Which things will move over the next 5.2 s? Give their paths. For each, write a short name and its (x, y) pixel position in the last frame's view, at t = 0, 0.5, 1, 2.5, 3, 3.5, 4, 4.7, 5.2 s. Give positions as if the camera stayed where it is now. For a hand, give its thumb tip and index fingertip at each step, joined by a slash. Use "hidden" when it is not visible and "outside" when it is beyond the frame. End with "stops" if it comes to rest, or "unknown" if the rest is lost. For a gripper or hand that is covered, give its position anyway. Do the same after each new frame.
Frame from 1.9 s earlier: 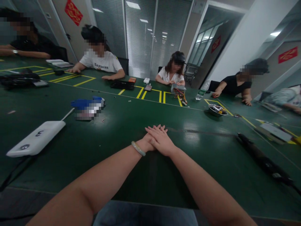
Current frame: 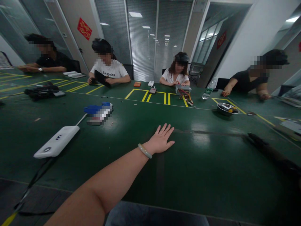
black corded electric screwdriver: hidden (209, 140) (150, 129) (152, 127) stops
left hand: (175, 142)/(175, 128) (183, 146)/(183, 126) (171, 140)/(176, 122) (170, 136)/(172, 134) (171, 137)/(172, 134) (171, 136)/(171, 134) (171, 137)/(171, 134) (170, 136)/(171, 134) (171, 136)/(171, 132)

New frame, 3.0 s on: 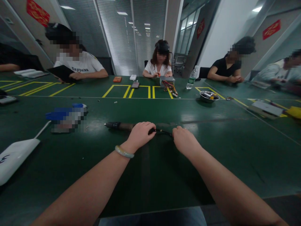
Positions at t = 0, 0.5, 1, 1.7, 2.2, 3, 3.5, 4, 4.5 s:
black corded electric screwdriver: (130, 127) (129, 127) (130, 127) (130, 127) (130, 127) (152, 125) (181, 128) (263, 137) (263, 137)
left hand: (155, 133)/(156, 130) (155, 132)/(155, 130) (155, 132)/(155, 130) (155, 132)/(155, 130) (155, 132)/(155, 127) (146, 126)/(150, 119) (156, 134)/(155, 123) (157, 136)/(157, 125) unknown
right hand: (178, 136)/(175, 136) (166, 126)/(163, 126) (163, 129)/(161, 128) (160, 131)/(158, 130) (159, 130)/(158, 131) (178, 124)/(177, 124) unknown

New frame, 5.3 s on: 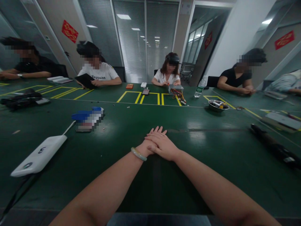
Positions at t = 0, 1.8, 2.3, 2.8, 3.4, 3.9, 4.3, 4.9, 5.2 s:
black corded electric screwdriver: (273, 146) hidden (216, 133) (132, 137) (132, 138) (135, 138) (141, 136) (145, 136) (144, 136)
left hand: (163, 145)/(167, 133) (168, 142)/(167, 129) (172, 143)/(169, 124) (172, 139)/(173, 123) (168, 142)/(167, 135) (164, 137)/(165, 134) (163, 137)/(164, 134) stops

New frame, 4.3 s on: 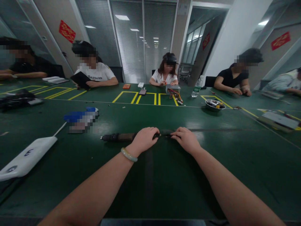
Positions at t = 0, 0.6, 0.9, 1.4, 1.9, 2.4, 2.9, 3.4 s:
right hand: (173, 136)/(171, 135) (168, 136)/(167, 136) (165, 136)/(165, 135) (167, 134)/(166, 134) (163, 138)/(164, 138) (163, 137)/(163, 138) (163, 138)/(164, 139) (162, 137)/(162, 137)

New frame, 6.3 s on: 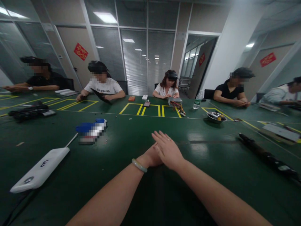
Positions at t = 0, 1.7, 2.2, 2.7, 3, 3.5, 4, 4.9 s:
black corded electric screwdriver: (264, 155) hidden hidden (238, 145) (187, 136) (146, 146) (147, 147) (152, 147)

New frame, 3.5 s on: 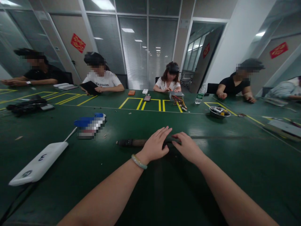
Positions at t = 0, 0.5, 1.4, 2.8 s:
black corded electric screwdriver: (142, 143) (145, 143) (150, 143) (148, 144)
left hand: (167, 145)/(172, 130) (167, 146)/(168, 142) (168, 148)/(168, 146) (168, 148)/(168, 144)
right hand: (173, 142)/(172, 138) (185, 152)/(186, 150) (175, 147)/(173, 145) (172, 148)/(171, 148)

